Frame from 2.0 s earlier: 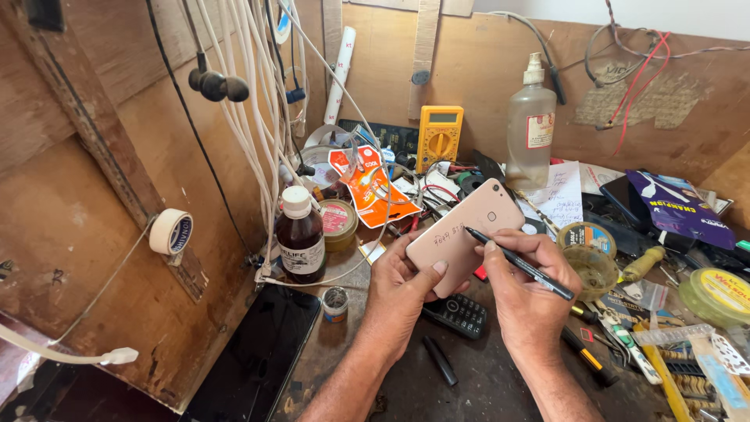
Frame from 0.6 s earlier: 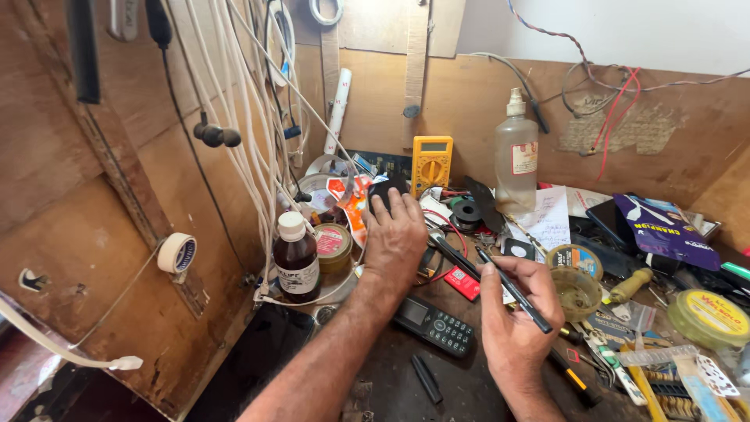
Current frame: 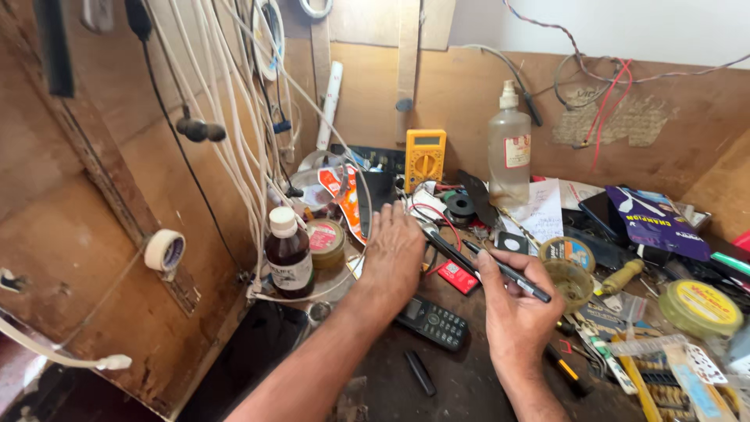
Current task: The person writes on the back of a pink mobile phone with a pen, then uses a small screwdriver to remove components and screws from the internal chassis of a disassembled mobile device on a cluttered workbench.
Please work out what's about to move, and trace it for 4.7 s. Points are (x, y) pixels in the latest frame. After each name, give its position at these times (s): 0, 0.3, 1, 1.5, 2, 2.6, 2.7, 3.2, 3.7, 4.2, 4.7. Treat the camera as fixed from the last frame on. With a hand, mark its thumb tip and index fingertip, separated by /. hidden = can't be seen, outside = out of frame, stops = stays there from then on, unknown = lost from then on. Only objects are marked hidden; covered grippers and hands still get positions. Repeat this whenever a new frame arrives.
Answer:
black marker pen: (507, 272) (515, 266) (511, 260) (511, 265) (486, 271) (457, 270) (455, 267) (452, 265) (477, 235) (461, 243) (461, 243)
black pen cap: (420, 373) (438, 373) (440, 267) (435, 258) (445, 266) (425, 247) (424, 243) (427, 243) (455, 221) (444, 229) (444, 229)
black keypad phone: (427, 320) (427, 320) (427, 320) (427, 320) (427, 320) (427, 320) (427, 320) (427, 320) (427, 320) (428, 316) (460, 292)
left hand: (403, 249)/(406, 220) (435, 394)/(448, 378) (439, 278)/(443, 265) (441, 264)/(440, 251) (439, 272)/(445, 258) (425, 247)/(414, 223) (420, 243)/(416, 222) (412, 249)/(421, 226) (399, 256)/(403, 206) (391, 243)/(403, 216) (419, 245)/(430, 232)
right hand: (486, 260)/(494, 257) (497, 254)/(503, 252) (510, 252)/(505, 251) (511, 253)/(498, 258) (476, 261)/(482, 251) (454, 274)/(453, 268) (454, 273)/(452, 274) (455, 271)/(456, 272) (484, 243)/(495, 242) (424, 340)/(435, 295) (471, 315)/(476, 290)

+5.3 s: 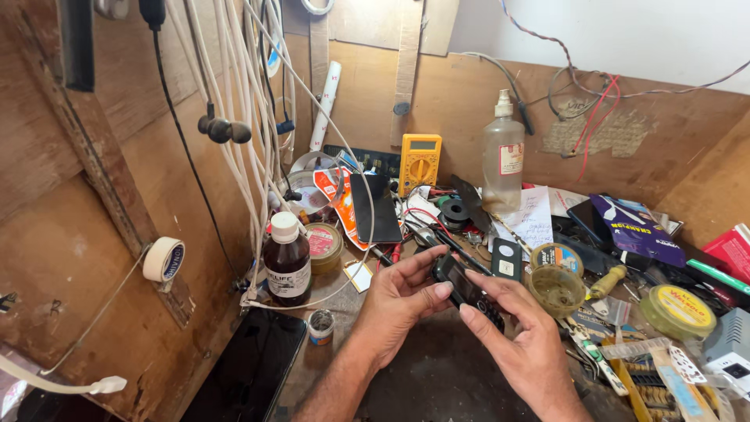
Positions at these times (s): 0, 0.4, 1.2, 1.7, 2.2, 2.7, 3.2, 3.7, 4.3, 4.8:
black keypad phone: (468, 292) (462, 290) (457, 296) (445, 282) (436, 278) (433, 269) (477, 276) (473, 295) (464, 300) (430, 242)
left hand: (446, 287)/(446, 250) (449, 292)/(448, 249) (443, 289)/(445, 270) (424, 269)/(425, 252) (418, 269)/(416, 248) (422, 271)/(410, 246) (453, 292)/(445, 267) (446, 296)/(447, 278) (435, 291)/(440, 279) (400, 253)/(403, 241)
right hand: (466, 314)/(472, 276) (461, 311)/(462, 273) (461, 299)/(463, 279) (468, 293)/(466, 272) (454, 307)/(461, 271) (453, 306)/(458, 277) (484, 264)/(481, 258) (493, 287)/(492, 279) (474, 303)/(478, 289) (498, 292)/(492, 283)

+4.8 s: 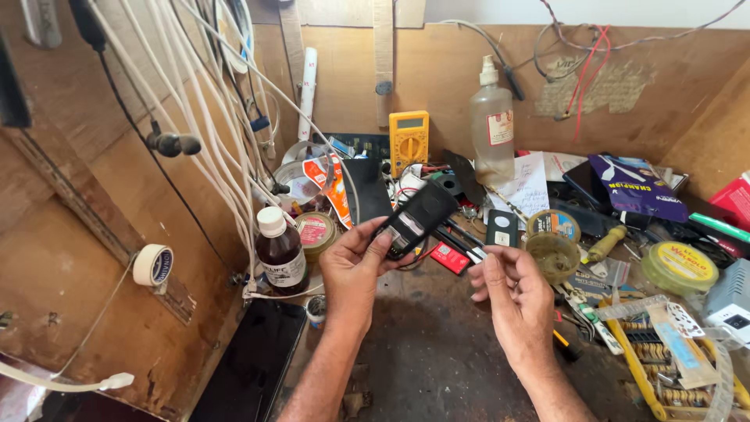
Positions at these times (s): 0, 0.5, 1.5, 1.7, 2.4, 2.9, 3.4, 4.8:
black keypad phone: (415, 219) (415, 221) (429, 301) (433, 304) stops
small gold screwdriver: (534, 285) (534, 285) (534, 285) (534, 285) (534, 285) (534, 285) hidden (532, 266)
left hand: (386, 233)/(390, 221) (415, 248)/(412, 214) (439, 270)/(449, 262) (444, 274)/(453, 266) (446, 276)/(455, 268) (443, 278)/(453, 263) (443, 277)/(450, 273) (443, 278)/(447, 271)
right hand: (489, 263)/(484, 254) (432, 283)/(434, 275) (474, 262)/(470, 271) (457, 255)/(454, 261) (438, 254)/(442, 255) (445, 255)/(439, 258) (501, 249)/(495, 244) (545, 272)/(549, 259)

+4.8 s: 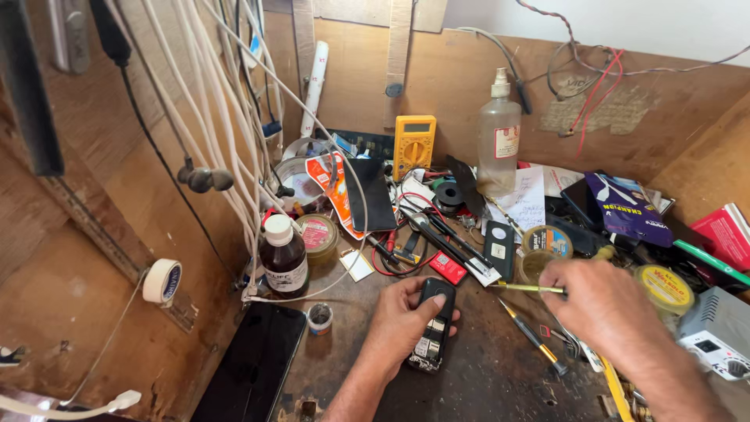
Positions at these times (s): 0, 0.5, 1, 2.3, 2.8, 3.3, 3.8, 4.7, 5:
small gold screwdriver: (530, 288) (502, 269) (470, 270) (458, 271) (447, 259) (461, 248) (469, 270) stops
right hand: (541, 294)/(546, 281) (506, 267)/(501, 256) (465, 275)/(485, 245) (451, 272)/(464, 250) (434, 264)/(443, 246) (449, 250)/(462, 231) (465, 263)/(477, 246) (459, 268)/(471, 252) (458, 269)/(470, 253)

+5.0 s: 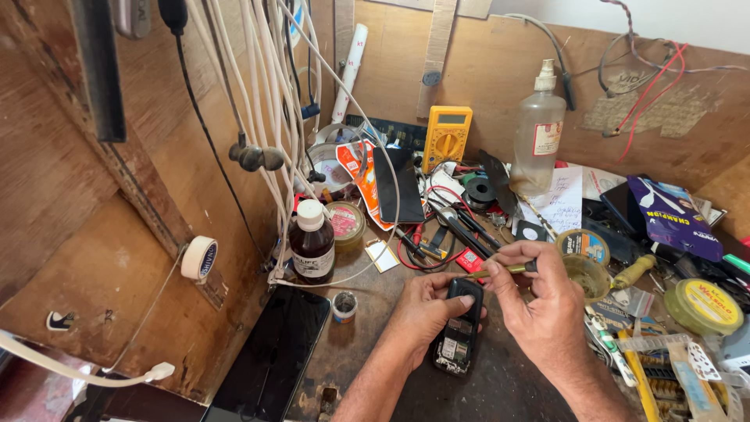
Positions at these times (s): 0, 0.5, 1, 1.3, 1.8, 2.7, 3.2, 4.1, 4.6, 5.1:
small gold screwdriver: (502, 271) (499, 272) (493, 269) (482, 261) (492, 266) (477, 257) (472, 256) (478, 254) (478, 255) (468, 255)
right hand: (494, 268)/(508, 252) (488, 269)/(501, 259) (478, 269)/(492, 258) (467, 261)/(482, 248) (482, 264)/(490, 250) (466, 258)/(483, 241) (465, 263)/(471, 240) (462, 261)/(472, 239) (463, 258)/(476, 234) (460, 263)/(471, 244)

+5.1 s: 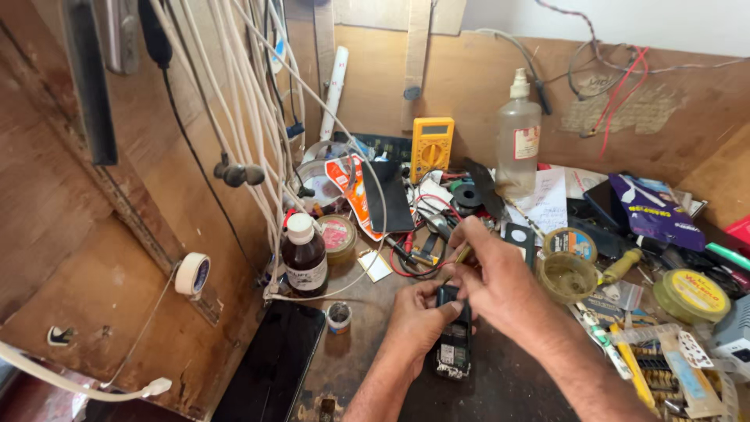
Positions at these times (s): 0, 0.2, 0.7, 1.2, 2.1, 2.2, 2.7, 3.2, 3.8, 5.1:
black keypad phone: (454, 332) (454, 331) (452, 330) (454, 327) (453, 329) (451, 331) (464, 330) (467, 329) (468, 323) (469, 323)
small gold screwdriver: (457, 258) (462, 261) (462, 261) (460, 265) (461, 263) (460, 267) (529, 295) (505, 277) (464, 271) (483, 251)
left hand: (460, 305)/(464, 292) (460, 305)/(463, 292) (458, 302)/(461, 287) (460, 303)/(464, 287) (456, 307)/(463, 286) (459, 305)/(466, 289) (458, 292)/(449, 280) stops
right hand: (450, 266)/(459, 247) (446, 265)/(462, 244) (446, 265)/(465, 245) (447, 262)/(467, 245) (446, 263)/(468, 245) (448, 261)/(470, 242) (510, 291)/(518, 288) (493, 290)/(506, 281) (447, 281)/(448, 278) (483, 259)/(469, 257)

